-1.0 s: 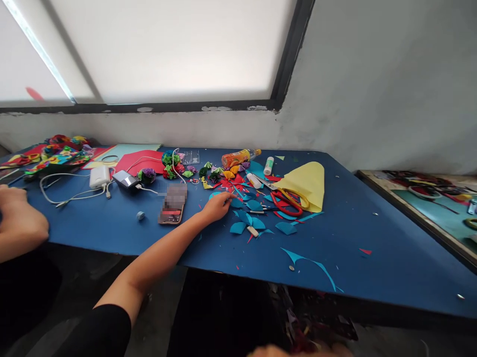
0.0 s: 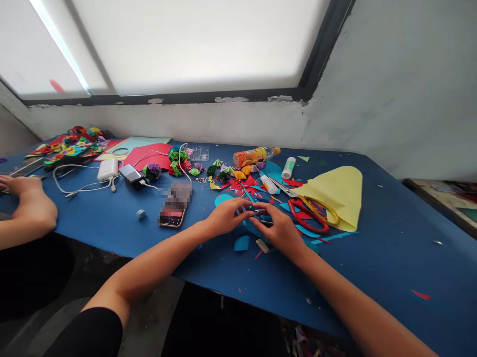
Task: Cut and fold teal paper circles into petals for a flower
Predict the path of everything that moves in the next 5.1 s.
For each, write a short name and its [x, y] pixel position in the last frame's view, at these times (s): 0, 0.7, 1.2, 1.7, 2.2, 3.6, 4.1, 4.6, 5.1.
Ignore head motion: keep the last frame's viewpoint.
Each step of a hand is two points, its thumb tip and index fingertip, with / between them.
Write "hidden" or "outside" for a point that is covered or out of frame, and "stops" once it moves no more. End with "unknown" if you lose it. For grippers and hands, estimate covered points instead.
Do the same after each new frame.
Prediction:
teal paper circle: [223, 199] [229, 201] [234, 203] [243, 204] [249, 208] [254, 217] [256, 212] [261, 212] [252, 215]
left hand: [252, 211]/[255, 206] [242, 207]/[243, 204] [234, 209]/[235, 198] [250, 208]/[249, 197] [256, 206]/[247, 199] [253, 222]/[257, 211] [250, 221]/[258, 205] [257, 217]/[257, 211] [246, 219]/[258, 209]
right hand: [252, 216]/[251, 206] [274, 206]/[265, 209] [264, 217]/[263, 211] [256, 217]/[256, 203] [255, 216]/[255, 216] [254, 222]/[251, 218] [269, 214]/[256, 208] [264, 211]/[262, 207] [261, 221]/[257, 215]

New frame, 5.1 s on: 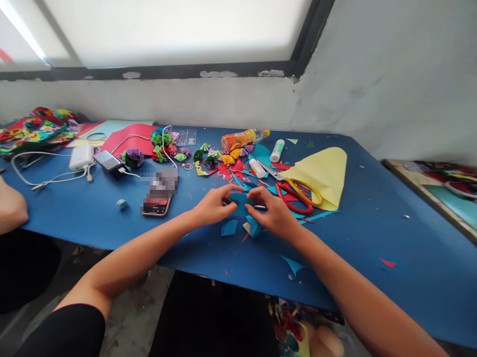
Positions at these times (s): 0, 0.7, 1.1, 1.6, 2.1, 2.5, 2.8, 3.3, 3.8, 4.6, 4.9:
teal paper circle: [239, 199] [239, 194] [244, 197] [247, 201] [239, 199] [244, 197] [249, 189] [247, 197] [244, 193] [244, 199] [246, 203]
left hand: [234, 204]/[246, 193] [242, 193]/[239, 187] [248, 204]/[247, 196] [249, 202]/[248, 199] [247, 210]/[245, 210] [240, 202]/[249, 196] [241, 195]/[254, 185] [239, 198]/[246, 187] [235, 193]/[240, 194] [239, 201]/[250, 192] [238, 199]/[251, 198]
right hand: [248, 204]/[244, 198] [245, 205]/[246, 204] [249, 198]/[254, 193] [249, 197]/[252, 198] [246, 199]/[249, 201] [248, 197]/[248, 190] [258, 189]/[253, 183] [249, 200]/[244, 186] [248, 193]/[249, 193] [249, 203]/[247, 202] [252, 203]/[248, 204]

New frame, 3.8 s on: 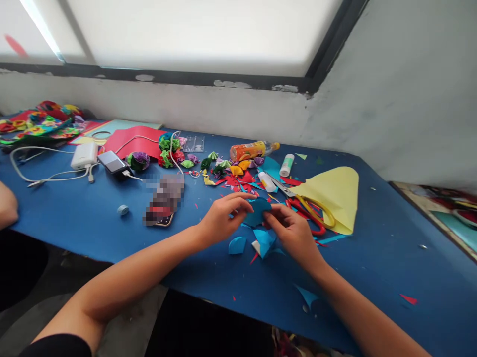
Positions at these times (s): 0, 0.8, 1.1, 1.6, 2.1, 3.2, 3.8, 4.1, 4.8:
teal paper circle: [257, 211] [256, 217] [258, 222] [258, 224] [253, 222] [257, 221] [262, 223] [262, 218] [253, 218]
left hand: [247, 210]/[253, 212] [251, 219]/[264, 210] [250, 217]/[264, 216] [260, 227]/[263, 213] [251, 225]/[262, 216] [266, 221]/[262, 219] [262, 219]/[261, 220] [259, 218]/[261, 220] [244, 224]/[251, 213]
right hand: [262, 212]/[261, 211] [262, 222]/[259, 222] [265, 223]/[260, 223] [262, 221]/[264, 221] [264, 223]/[259, 218] [256, 225]/[252, 230] [265, 221]/[260, 220] [264, 221]/[259, 217] [286, 209]/[272, 203]

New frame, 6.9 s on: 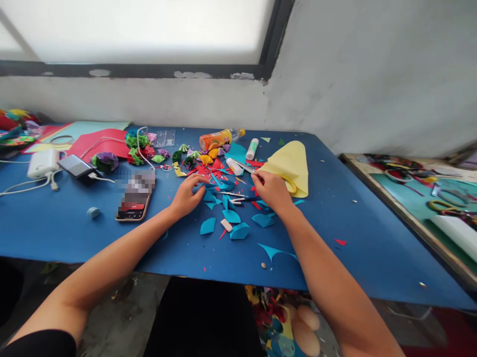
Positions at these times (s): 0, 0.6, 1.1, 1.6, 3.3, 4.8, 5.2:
teal paper sheet offcut: [237, 153] [237, 153] [237, 153] [237, 153] [237, 153] [237, 153] [232, 134]
metal drawing compass: [237, 197] [239, 197] [240, 196] [242, 189] stops
left hand: [204, 187]/[210, 183] [223, 216]/[227, 191] [216, 209]/[221, 212] [213, 211]/[222, 212] unknown
right hand: [252, 176]/[247, 181] [227, 191]/[219, 191] [235, 201]/[227, 196] [235, 195]/[233, 190] [248, 175]/[247, 171] [225, 134]/[229, 135] [239, 122]/[235, 125]

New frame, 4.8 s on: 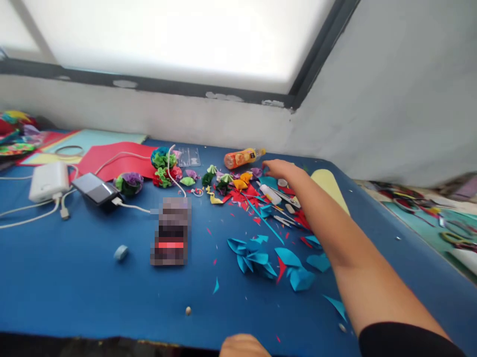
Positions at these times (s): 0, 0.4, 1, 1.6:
teal paper sheet offcut: [268, 181] [276, 164] [290, 215] [230, 204]
yellow-handled scissors: [314, 215] [314, 215] [316, 213] [302, 205]
right hand: [256, 158]/[259, 160] [285, 153]/[279, 155] [357, 242]/[344, 232] [310, 217]/[313, 211]

